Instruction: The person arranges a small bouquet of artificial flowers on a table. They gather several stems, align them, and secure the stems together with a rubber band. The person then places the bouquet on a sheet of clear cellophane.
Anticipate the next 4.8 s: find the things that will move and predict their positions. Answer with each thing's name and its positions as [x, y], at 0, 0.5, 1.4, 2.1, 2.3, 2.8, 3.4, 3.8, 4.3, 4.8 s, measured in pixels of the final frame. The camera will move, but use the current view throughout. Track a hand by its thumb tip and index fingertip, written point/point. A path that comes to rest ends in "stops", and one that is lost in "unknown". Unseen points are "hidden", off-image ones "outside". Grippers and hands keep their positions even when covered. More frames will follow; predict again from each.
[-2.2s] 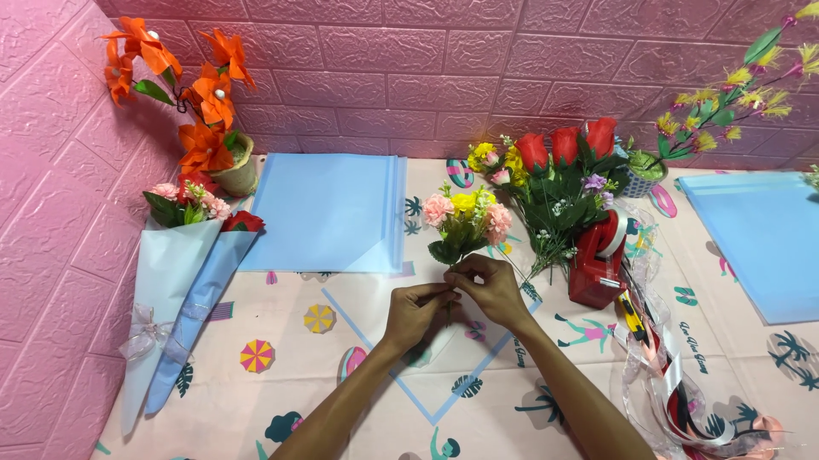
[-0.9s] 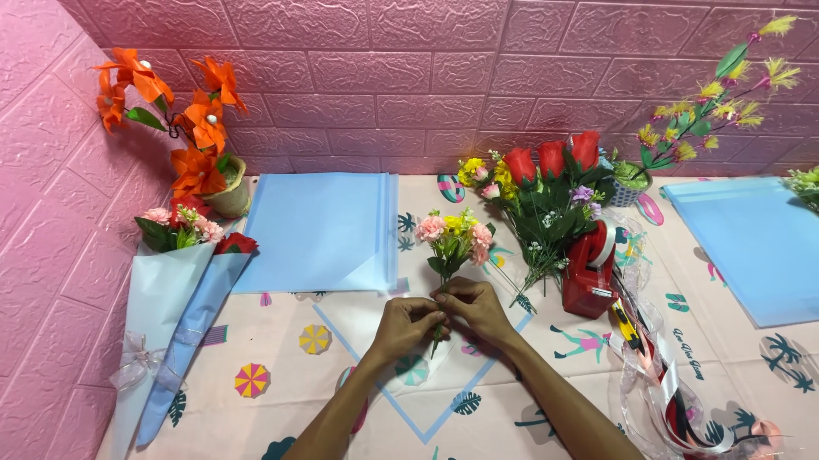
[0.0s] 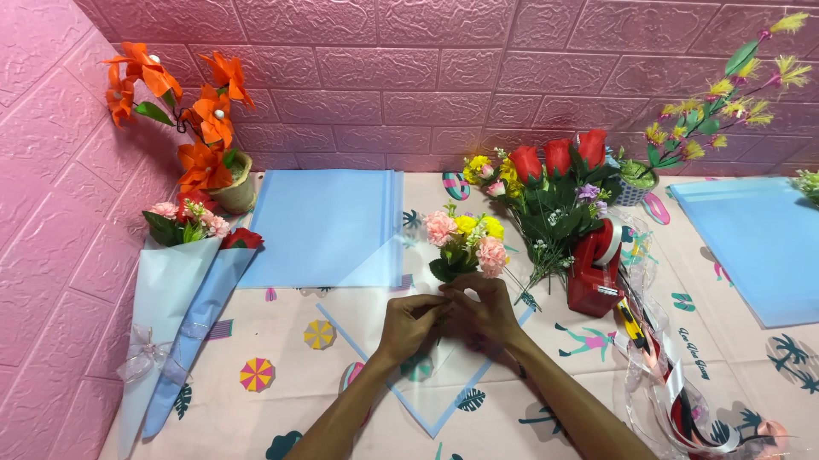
pink and yellow flower bouquet: [461, 256] [467, 278] [432, 238] [446, 249] [451, 250] [456, 251] stops
right hand: [445, 293]/[446, 294] [464, 296]/[452, 291] [455, 288]/[450, 280] [440, 296]/[435, 292] [444, 294]/[440, 293] [447, 295]/[447, 299] [450, 294]/[451, 297] [449, 294]/[451, 298] [451, 296]/[453, 299] [609, 262]/[610, 267]

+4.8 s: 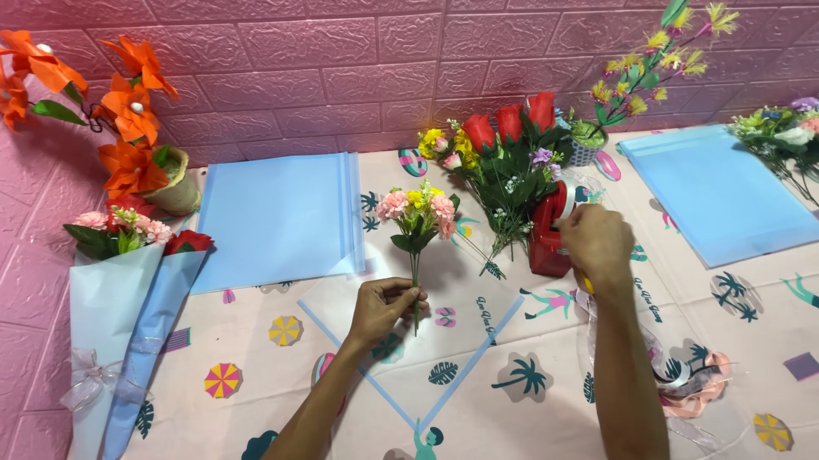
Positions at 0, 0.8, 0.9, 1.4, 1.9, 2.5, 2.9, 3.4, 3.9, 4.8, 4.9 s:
strip of clear tape: hidden [573, 257] [572, 256] [568, 259] [547, 275] [425, 271] [426, 267] [411, 281] stops
right hand: [565, 223]/[567, 228] [574, 265]/[568, 267] [569, 268]/[564, 273] [562, 266]/[562, 274] [542, 273]/[539, 280] [423, 268]/[426, 244] [424, 271]/[424, 272] [410, 283]/[410, 282] [408, 277]/[410, 279] [412, 278]/[416, 268] [411, 278]/[415, 271]

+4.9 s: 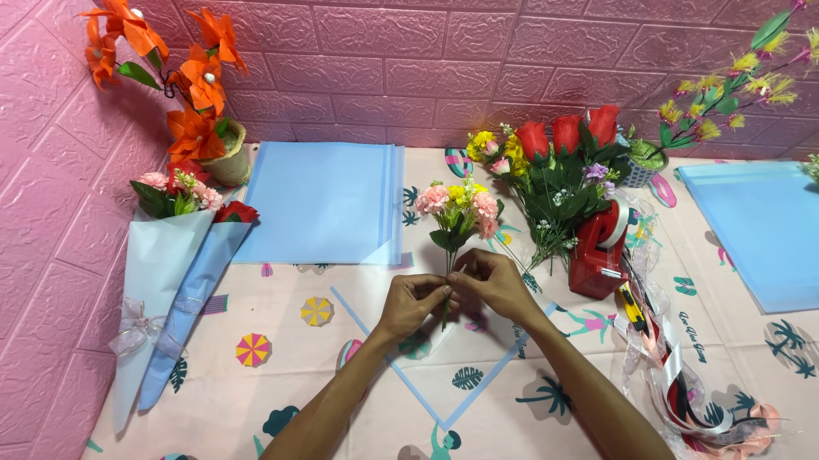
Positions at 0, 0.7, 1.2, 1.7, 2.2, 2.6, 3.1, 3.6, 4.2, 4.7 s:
pink and yellow flower bouquet: [454, 229] [474, 245] [468, 239] [466, 237] [467, 237] [454, 229] stops
right hand: [451, 278]/[455, 272] [457, 287]/[455, 294] [455, 283]/[456, 284] [450, 281]/[447, 278] [446, 274]/[448, 271] [468, 261]/[471, 260] [445, 279]/[439, 274] [448, 279]/[451, 282] [459, 279]/[456, 270] [453, 273]/[450, 271]

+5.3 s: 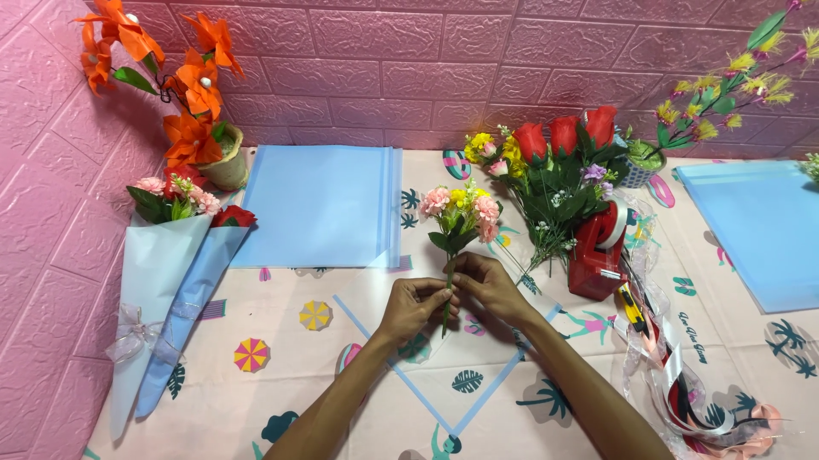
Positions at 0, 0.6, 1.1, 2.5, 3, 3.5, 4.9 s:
right hand: [449, 274]/[448, 272] [452, 270]/[447, 274] [451, 281]/[445, 288] [446, 273]/[453, 280] stops

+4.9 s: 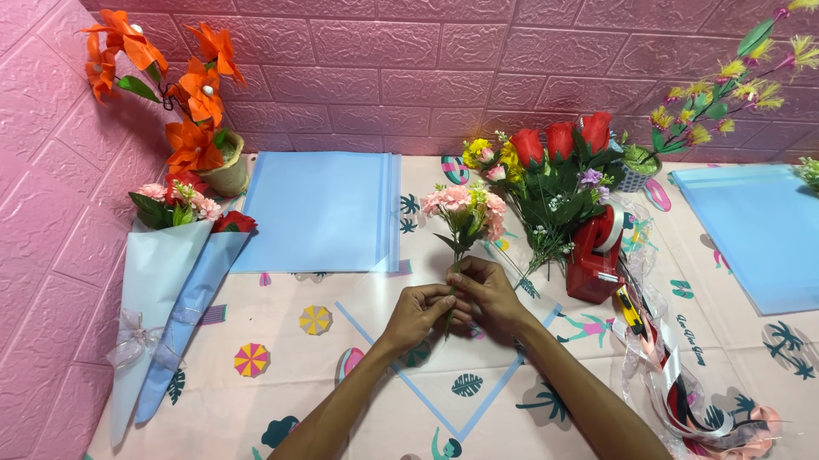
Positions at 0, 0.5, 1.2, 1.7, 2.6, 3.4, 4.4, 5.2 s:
pink and yellow flower bouquet: [462, 231] [469, 229] [455, 234] [456, 234] [481, 212] [444, 233] [435, 248] [428, 244]
purple flower stem: [489, 226] [489, 226] [489, 226] [489, 226] [489, 226] [489, 226] [566, 192] [560, 191]
left hand: [460, 299]/[472, 292] [461, 296]/[477, 299] [458, 300]/[465, 306] [460, 299]/[462, 302] [436, 289]/[443, 269] [441, 273]/[446, 259] [441, 281]/[436, 275] [440, 277]/[435, 273]
right hand: [448, 278]/[449, 281] [451, 279]/[455, 278] [448, 275]/[449, 277] [449, 275]/[452, 280] [478, 246]/[472, 250] [439, 285]/[439, 283] [550, 230]/[553, 230] [442, 310]/[440, 301]

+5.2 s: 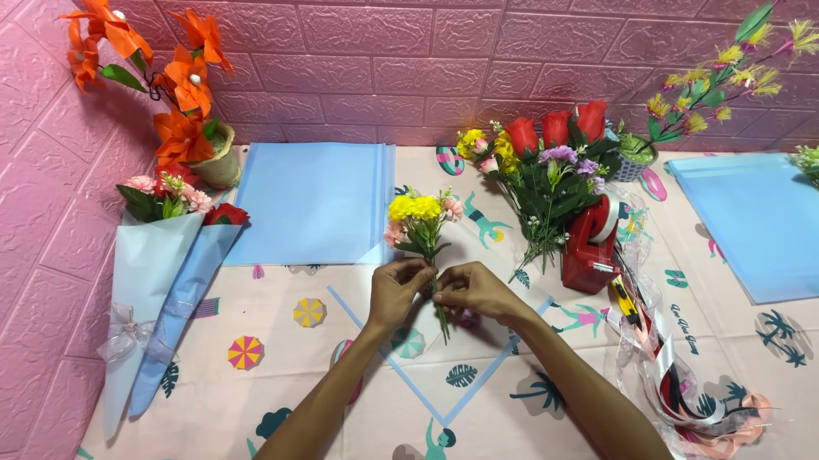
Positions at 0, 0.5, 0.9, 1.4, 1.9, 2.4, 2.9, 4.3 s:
left hand: [435, 269]/[431, 265] [430, 283]/[429, 264] [426, 279]/[429, 267] [430, 285]/[433, 266] [431, 285]/[436, 266] [439, 290]/[444, 278] [440, 287]/[442, 275] [443, 292]/[443, 283]
right hand: [437, 302]/[435, 294] [441, 291]/[440, 288] [433, 303]/[441, 291] [432, 286]/[433, 275] [428, 296]/[435, 282] [449, 261]/[452, 257] [457, 245]/[455, 232] [426, 248]/[427, 238]

